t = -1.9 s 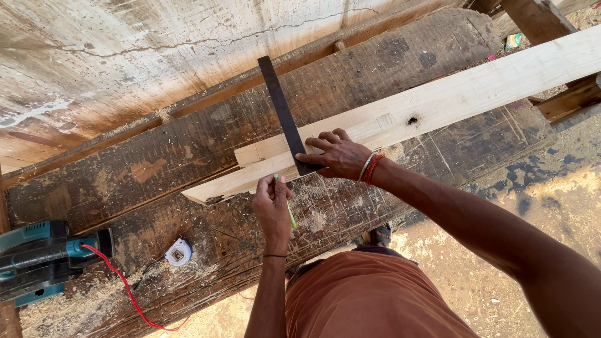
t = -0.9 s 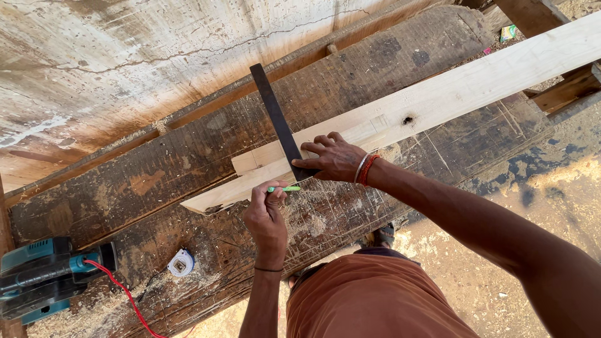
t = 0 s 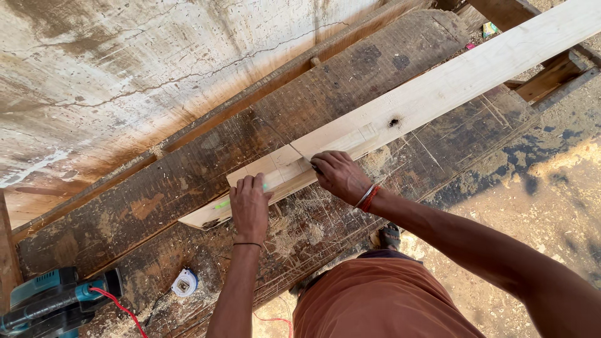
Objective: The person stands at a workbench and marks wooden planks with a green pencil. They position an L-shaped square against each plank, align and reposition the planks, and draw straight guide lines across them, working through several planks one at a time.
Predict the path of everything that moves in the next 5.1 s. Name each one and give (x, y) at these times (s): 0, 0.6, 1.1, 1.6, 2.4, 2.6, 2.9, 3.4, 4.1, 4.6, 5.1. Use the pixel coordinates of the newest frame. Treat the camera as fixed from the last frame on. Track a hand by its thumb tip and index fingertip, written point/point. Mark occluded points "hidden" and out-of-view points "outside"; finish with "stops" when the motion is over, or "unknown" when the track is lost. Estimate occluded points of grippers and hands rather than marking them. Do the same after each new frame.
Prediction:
black L-shaped try square: (293, 147) (324, 146) (315, 137) (316, 136) (317, 135) stops
green pencil: (228, 202) (219, 224) (283, 187) (282, 192) (349, 177) (352, 178) (350, 177) (349, 179) (350, 151) (347, 151) (380, 147)
short pale wooden plank: (277, 180) (263, 201) stops
left hand: (273, 194)/(259, 175) (265, 219)/(253, 203) (327, 201)/(329, 165) (314, 195)/(325, 168) (330, 200)/(333, 166) (331, 200)/(334, 166) (329, 200)/(333, 166) (328, 201)/(332, 168) (333, 201)/(334, 168) (333, 200)/(334, 168) (334, 196)/(336, 167)
right hand: (317, 173)/(314, 159) (346, 189)/(341, 190) (342, 177)/(342, 179) (319, 184)/(313, 191) (344, 179)/(340, 188) (346, 177)/(341, 185) (345, 179)/(339, 181) (343, 180)/(337, 182) (344, 148)/(341, 146) (342, 152)/(339, 146) (367, 146)/(364, 161)

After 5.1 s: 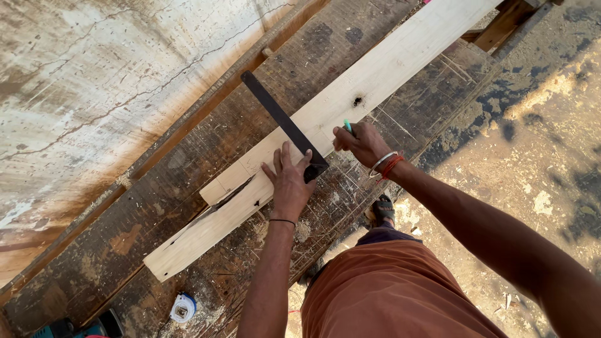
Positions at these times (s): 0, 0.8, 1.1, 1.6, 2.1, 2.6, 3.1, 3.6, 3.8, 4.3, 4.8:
black L-shaped try square: (286, 125) (251, 148) (249, 150) stops
green pencil: (347, 127) (295, 177) (293, 175) (297, 175) (296, 175) (297, 176) (264, 186) (222, 198) (244, 184) (239, 186) (258, 229)
left hand: (314, 184)/(309, 155) (285, 185)/(292, 178) (288, 182)/(293, 178) (289, 183)/(293, 178) (290, 185)/(292, 178) (290, 185)/(294, 180) (295, 175)/(299, 173) (212, 212)/(217, 208) (247, 188)/(245, 186) (237, 191)/(237, 185) (247, 235)/(250, 230)
right hand: (334, 129)/(336, 143) (305, 194)/(276, 175) (302, 188)/(277, 174) (305, 189)/(276, 176) (304, 188)/(276, 177) (302, 189)/(276, 177) (305, 183)/(277, 175) (299, 190)/(274, 178) stops

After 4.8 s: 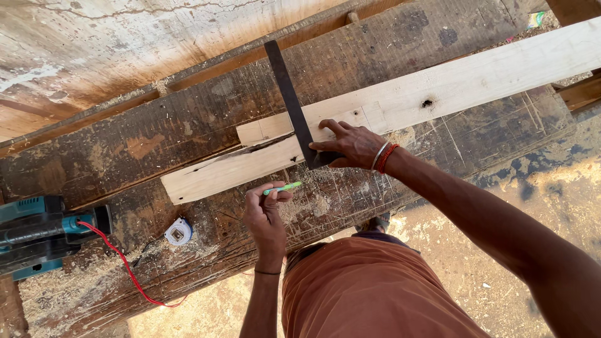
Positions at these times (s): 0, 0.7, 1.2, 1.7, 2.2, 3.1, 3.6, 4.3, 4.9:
black L-shaped try square: (294, 110) (277, 114) (276, 115) (276, 115) (278, 114) (275, 115) (303, 126) (387, 114) (404, 123)
green pencil: (283, 188) (265, 195) (263, 192) (261, 175) (259, 160) (262, 179) (252, 173) (266, 146) (236, 137)
short pale wooden plank: (263, 161) (263, 161) (263, 161) (263, 161) (263, 161) (263, 161) (263, 161) (274, 147) (271, 135)
left hand: (271, 189)/(274, 186) (252, 198)/(256, 195) (249, 195)/(251, 193) (246, 180)/(250, 177) (252, 167)/(253, 161) (251, 183)/(254, 179) (256, 175)/(252, 171) (276, 163)/(273, 138) (270, 148)/(259, 123)
right hand: (329, 167)/(311, 146) (311, 172)/(291, 153) (311, 172)/(290, 153) (311, 173)/(291, 153) (312, 173)/(292, 153) (310, 174)/(291, 154) (333, 171)/(334, 157) (420, 150)/(404, 152) (423, 163)/(410, 162)

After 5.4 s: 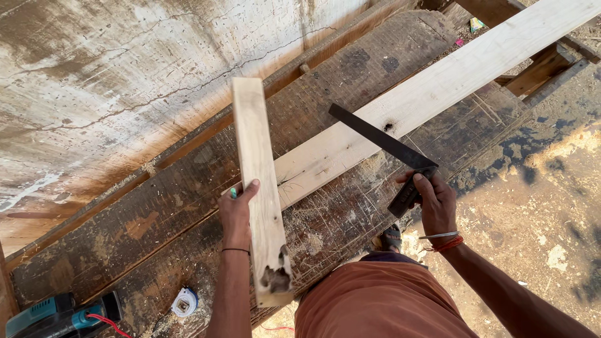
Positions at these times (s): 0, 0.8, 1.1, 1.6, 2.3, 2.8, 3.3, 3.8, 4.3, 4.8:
black L-shaped try square: (388, 143) (356, 149) (314, 181) (251, 184) (244, 178) stops
green pencil: (233, 193) (198, 214) (222, 222) (250, 232) (274, 246) (275, 245) (275, 243) (275, 244) (243, 249) (227, 228)
short pale wooden plank: (262, 192) (298, 168) (309, 165) (322, 159) stops
left hand: (257, 182)/(255, 185) (213, 205)/(196, 204) (232, 215)/(221, 216) (257, 220)/(250, 223) (274, 226)/(252, 223) (272, 223)/(249, 221) (272, 223)/(249, 221) (273, 224)/(249, 222) (229, 238)/(239, 227) (220, 226)/(227, 213)
right hand: (422, 175)/(408, 176) (387, 183)/(380, 184) (342, 214)/(331, 191) (300, 212)/(281, 208) (288, 222)/(271, 211) stops

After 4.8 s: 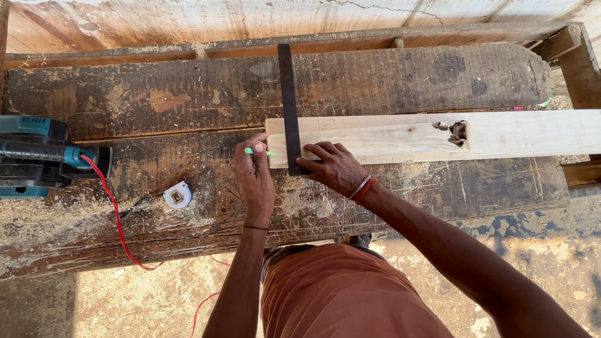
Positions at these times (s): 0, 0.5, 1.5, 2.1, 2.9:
green pencil: (261, 152) (264, 157) (274, 145) (267, 155) (276, 153)
left hand: (258, 146)/(266, 138) (260, 152)/(269, 146) (280, 145)/(282, 139) (277, 148)/(279, 145) (285, 152)/(286, 146)

